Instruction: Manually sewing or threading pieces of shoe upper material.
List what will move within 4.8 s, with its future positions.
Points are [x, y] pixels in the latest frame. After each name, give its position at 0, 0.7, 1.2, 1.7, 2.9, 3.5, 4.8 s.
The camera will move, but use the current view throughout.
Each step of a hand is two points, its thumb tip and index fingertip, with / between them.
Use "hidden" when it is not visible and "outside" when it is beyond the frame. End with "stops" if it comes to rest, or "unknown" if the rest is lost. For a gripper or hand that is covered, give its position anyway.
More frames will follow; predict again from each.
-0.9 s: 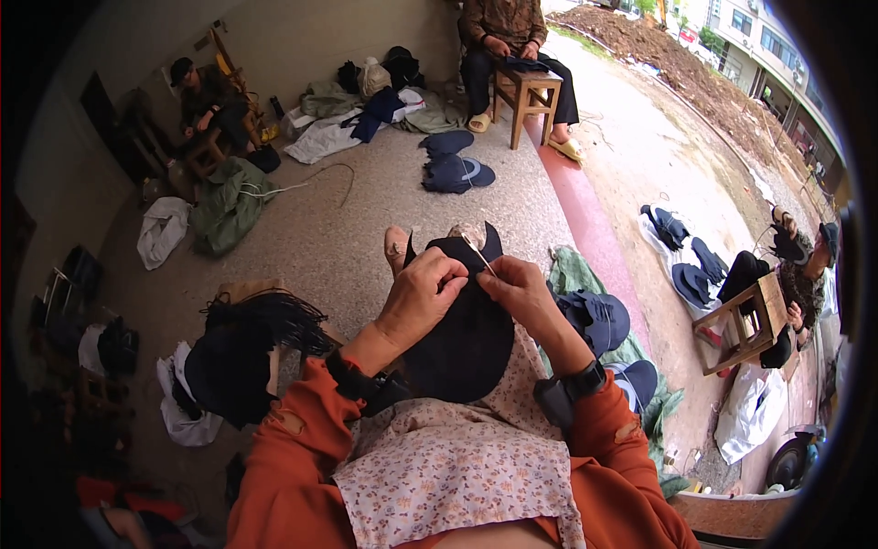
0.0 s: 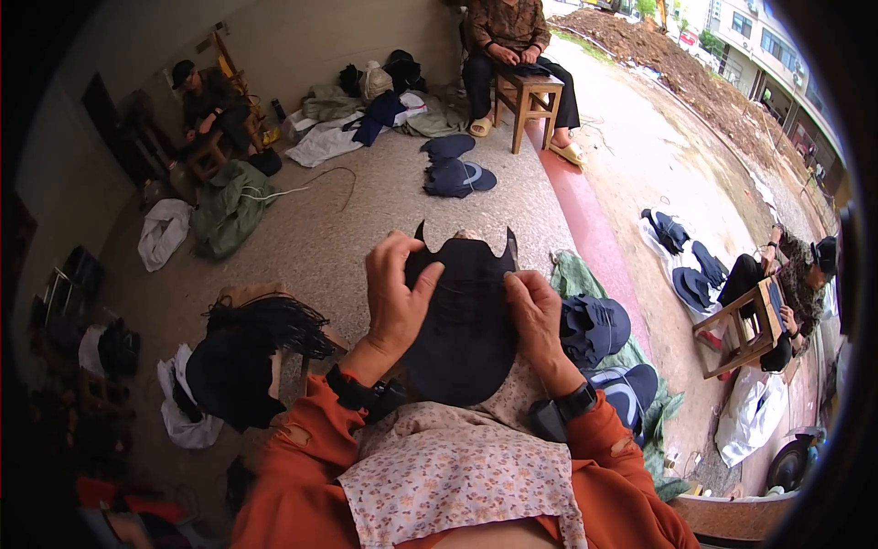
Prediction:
left hand: [433, 262]/[418, 244] [412, 264]/[413, 270] [447, 279]/[452, 260] [468, 283]/[467, 278] [483, 289]/[480, 284] [480, 285]/[479, 280] [456, 322]/[445, 309]
right hand: [509, 277]/[507, 286] [506, 277]/[500, 278] [512, 289]/[517, 286] [492, 284]/[490, 290] [513, 291]/[506, 299] [506, 270]/[503, 278] [496, 287]/[502, 282]

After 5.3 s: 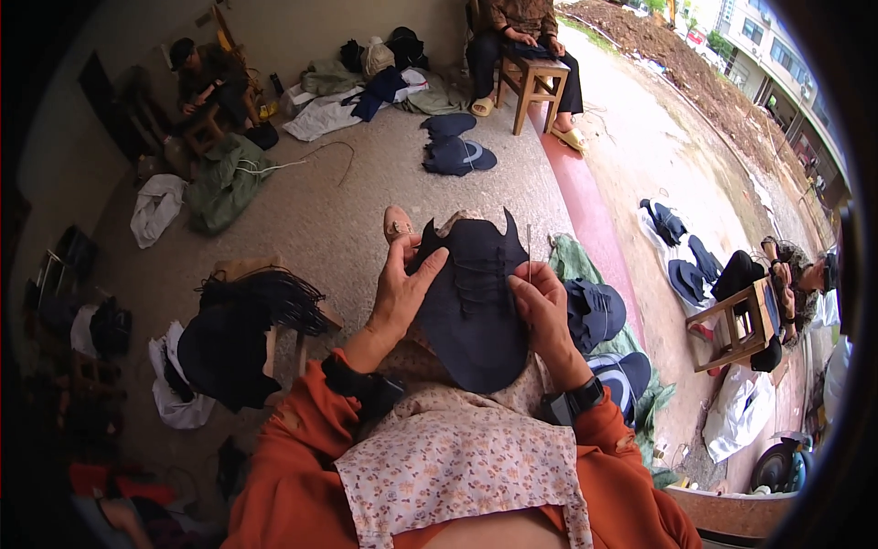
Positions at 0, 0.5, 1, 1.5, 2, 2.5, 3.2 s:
dark navy laced shoe upper: [473, 302] [468, 303] [469, 301] [480, 300] [486, 310] [506, 286] [543, 296]
long metal needle: [528, 254] [509, 258] [526, 255] [553, 257] hidden hidden hidden
left hand: [442, 251]/[420, 241] [433, 254]/[425, 239] [432, 253]/[420, 233] [481, 259]/[484, 226] [488, 295]/[490, 239] [472, 282]/[466, 217] [459, 291]/[445, 230]
right hand: [514, 279]/[520, 271] [507, 297]/[503, 283] [517, 284]/[515, 274] [532, 265]/[534, 261] [496, 256]/[494, 255] [538, 246]/[529, 241] [573, 281]/[570, 286]

